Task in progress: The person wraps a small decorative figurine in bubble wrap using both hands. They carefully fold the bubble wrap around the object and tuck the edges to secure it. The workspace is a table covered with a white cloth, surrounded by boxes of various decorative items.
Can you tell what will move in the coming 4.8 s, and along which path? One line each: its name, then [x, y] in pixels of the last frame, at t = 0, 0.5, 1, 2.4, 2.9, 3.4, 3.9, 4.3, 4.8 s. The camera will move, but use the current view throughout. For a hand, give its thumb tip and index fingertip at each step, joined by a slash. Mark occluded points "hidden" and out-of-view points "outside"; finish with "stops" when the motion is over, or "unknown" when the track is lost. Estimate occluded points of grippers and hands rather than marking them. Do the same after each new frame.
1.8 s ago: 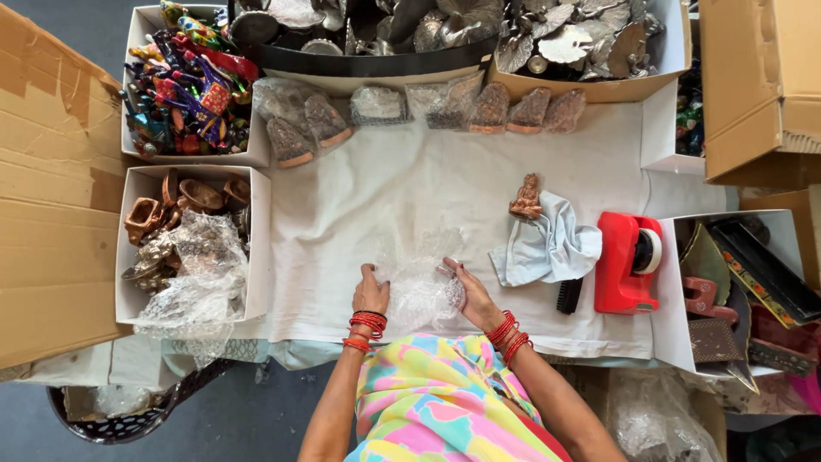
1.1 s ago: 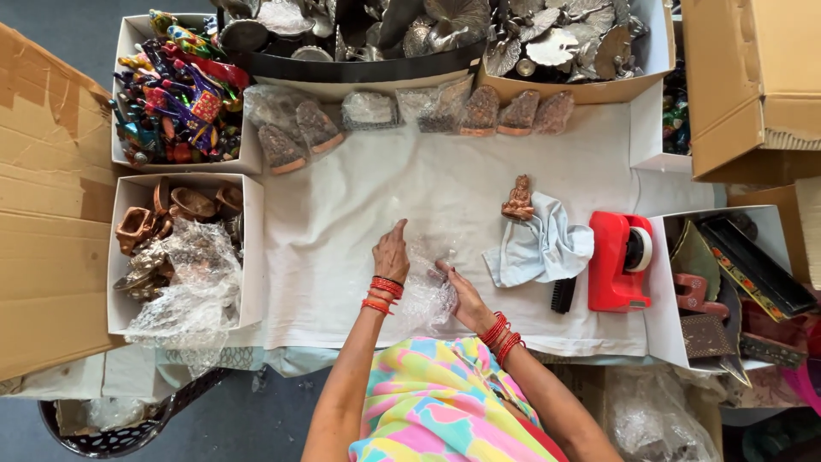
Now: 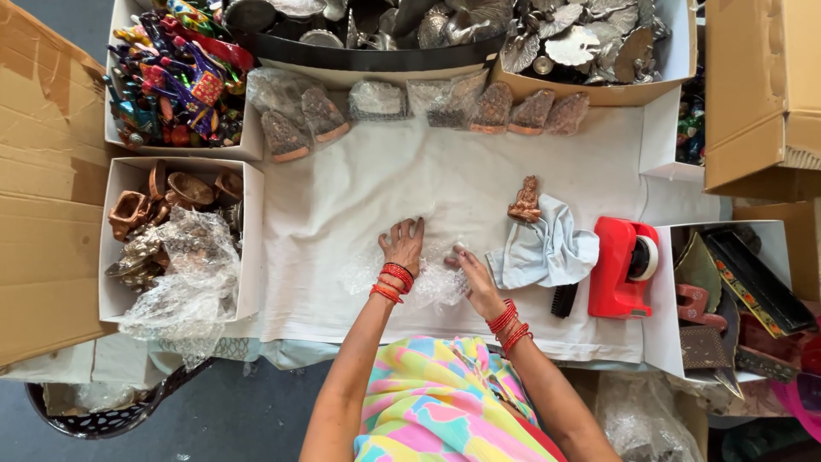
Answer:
left hand: [409, 258]/[419, 219] [422, 258]/[424, 229] [420, 244]/[421, 230] [420, 244]/[416, 238] [420, 245]/[416, 233] [421, 247]/[422, 241] stops
right hand: [462, 255]/[453, 247] [460, 232]/[445, 228] [435, 246]/[428, 235] [433, 243]/[434, 237] [432, 243]/[430, 237] [431, 244]/[427, 239] [433, 243]/[435, 238] [432, 244]/[436, 239] [433, 243]/[424, 232]

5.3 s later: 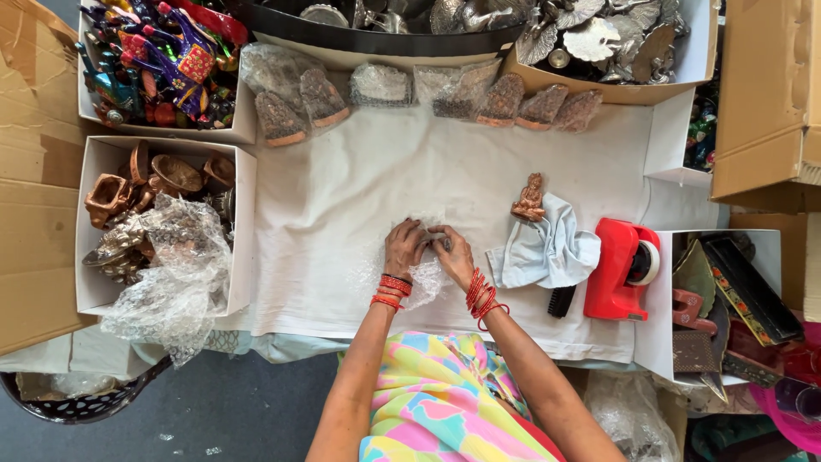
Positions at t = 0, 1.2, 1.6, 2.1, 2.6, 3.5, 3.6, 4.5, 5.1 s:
clear bubble wrap sheet: [423, 267] [427, 265] [426, 261] [425, 258] [421, 257] [423, 257] [423, 256] [436, 253] [419, 263]
right hand: [434, 240]/[430, 227] [440, 250]/[428, 222] [443, 243]/[432, 225] [439, 233]/[444, 222] [433, 231]/[432, 223] [435, 240]/[428, 229] [435, 242]/[428, 229] [475, 243]/[471, 230] [467, 332]/[458, 315]

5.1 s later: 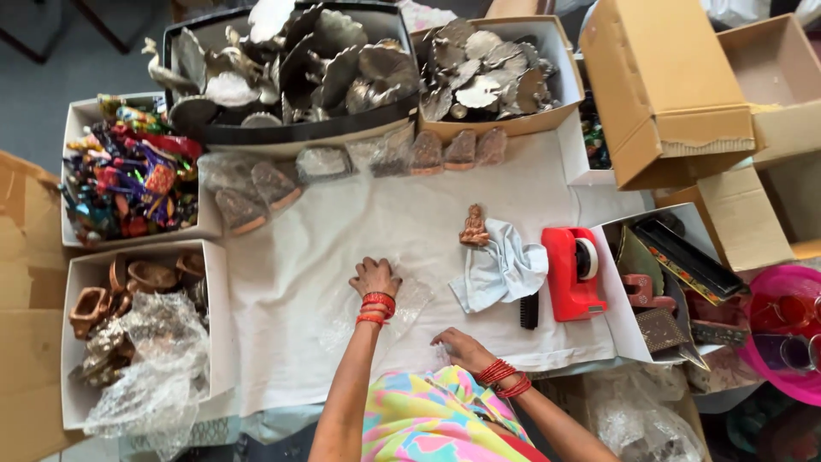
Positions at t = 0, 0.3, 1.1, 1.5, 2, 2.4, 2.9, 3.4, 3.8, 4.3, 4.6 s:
small copper figurine: [473, 227] [473, 227] [473, 227] [473, 227] [473, 227] [459, 212] [407, 253] [419, 281] [406, 281] stops
clear bubble wrap sheet: [391, 305] [394, 295] [366, 298] [366, 298] [367, 292] [351, 281] [332, 274] [331, 265] [339, 237] [402, 225] [409, 269]
left hand: [397, 278]/[389, 270] [382, 276]/[379, 270] [350, 290]/[324, 274] [348, 296]/[322, 278] [348, 295]/[324, 288] [340, 282]/[333, 288] [327, 268]/[320, 272] [332, 265]/[331, 266] [365, 246]/[363, 247] [376, 252]/[379, 249] [382, 281]/[382, 279]
right hand: [447, 357]/[435, 343] [459, 343]/[457, 313] [627, 378]/[637, 376] [589, 374]/[594, 387] [475, 224]/[486, 209] [454, 228]/[466, 213] [399, 272]/[411, 248] [420, 289]/[420, 269] [418, 261]/[403, 230] [419, 232]/[424, 226] [438, 300]/[445, 300]

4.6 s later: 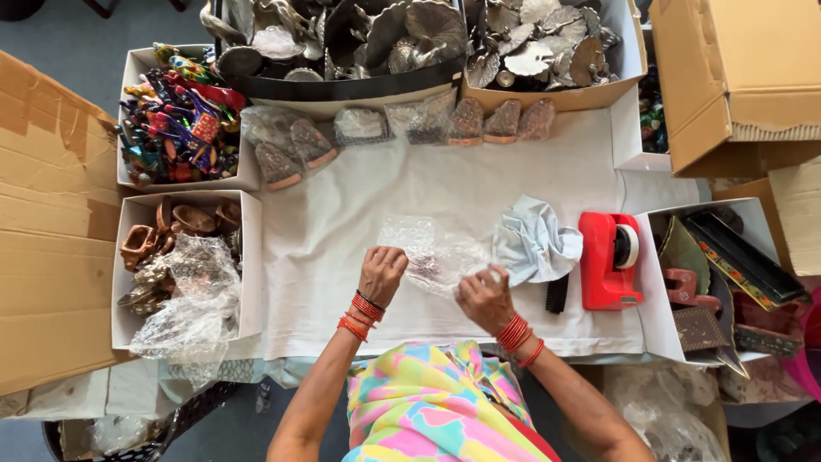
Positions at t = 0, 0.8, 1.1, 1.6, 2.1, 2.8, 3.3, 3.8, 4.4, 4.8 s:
left hand: [402, 263]/[402, 261] [404, 240]/[405, 222] [426, 266]/[425, 236] [417, 277]/[416, 245] [413, 280]/[402, 279] [418, 278]/[412, 260] [441, 304]/[411, 271] [414, 287]/[406, 249] [401, 265]/[396, 250] [404, 271]/[405, 267]
right hand: [457, 289]/[465, 289] [443, 273]/[449, 231] [436, 289]/[433, 237] [439, 283]/[448, 241] [448, 279]/[460, 259] [433, 252]/[439, 226] [444, 261]/[429, 243] [434, 293]/[447, 263] [432, 281]/[435, 255] [436, 281]/[440, 257]

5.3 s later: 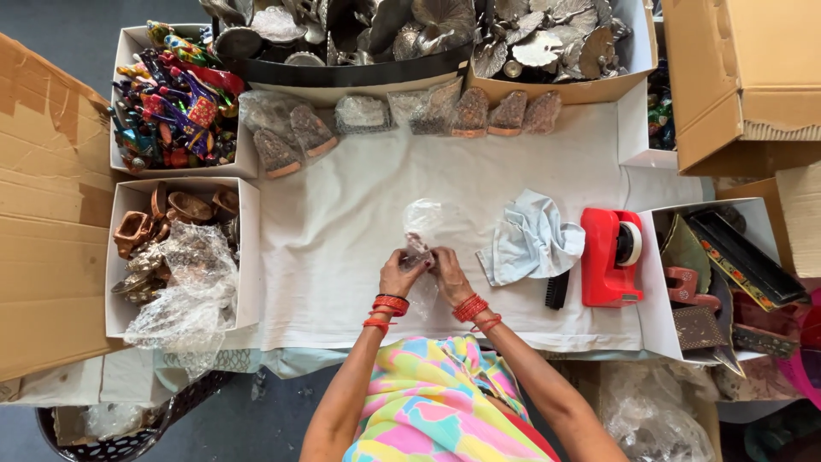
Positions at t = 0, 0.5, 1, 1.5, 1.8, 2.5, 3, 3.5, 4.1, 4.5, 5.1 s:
small copper figurine: [416, 252] [401, 252] [430, 272] [420, 287] [416, 289] [431, 287] [428, 301] [430, 304] [415, 275] [417, 278] [426, 281]
clear bubble wrap sheet: [421, 239] [406, 249] [430, 264] [418, 283] [414, 286] [420, 290] [422, 297] [423, 295] [416, 282] [419, 282] [430, 283]
left hand: [427, 263]/[412, 254] [404, 271]/[414, 267] [422, 290]/[441, 279] [404, 282]/[433, 272] [392, 276]/[435, 275] [412, 280]/[438, 284] [415, 282]/[442, 282] [422, 293]/[451, 296] [398, 278]/[429, 264] [428, 285]/[436, 269] [443, 288]/[452, 272]
right hand: [433, 268]/[432, 248] [438, 274]/[440, 253] [436, 290]/[434, 197] [446, 270]/[435, 262] [444, 285]/[427, 277] [442, 293]/[446, 275] [443, 293]/[427, 260] [441, 301]/[423, 238] [441, 307]/[429, 298] [447, 315]/[437, 303] [447, 273]/[453, 259]

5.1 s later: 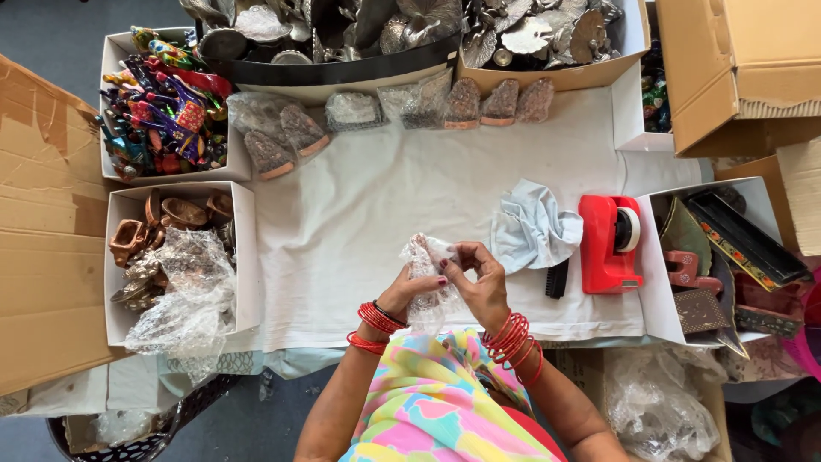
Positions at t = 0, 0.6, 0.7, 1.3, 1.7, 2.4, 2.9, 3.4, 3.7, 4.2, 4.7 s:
small copper figurine: [423, 273] [423, 278] [422, 278] [417, 275] [414, 274] [416, 278] [414, 280] [410, 276] [406, 278] [408, 274] [414, 276]
clear bubble wrap sheet: [427, 276] [425, 285] [425, 285] [419, 279] [421, 279] [429, 277] [431, 278] [419, 280] [419, 292] [417, 279] [416, 275]
left hand: [440, 280]/[449, 263] [409, 254]/[436, 257] [406, 251]/[436, 254] [420, 254]/[434, 254] [416, 250]/[431, 248] [415, 254]/[424, 256] [423, 255]/[425, 257] [426, 273]/[415, 261] [419, 277]/[412, 264] [421, 275]/[419, 257] [409, 240]/[420, 246]
right hand: [444, 265]/[449, 251] [440, 272]/[437, 255] [440, 275]/[435, 261] [421, 294]/[433, 281] [441, 289]/[433, 277] [447, 275]/[442, 273] [441, 280]/[449, 244] [443, 283]/[448, 276] [457, 284]/[454, 272] [451, 298]/[453, 286] [446, 296]/[453, 276]

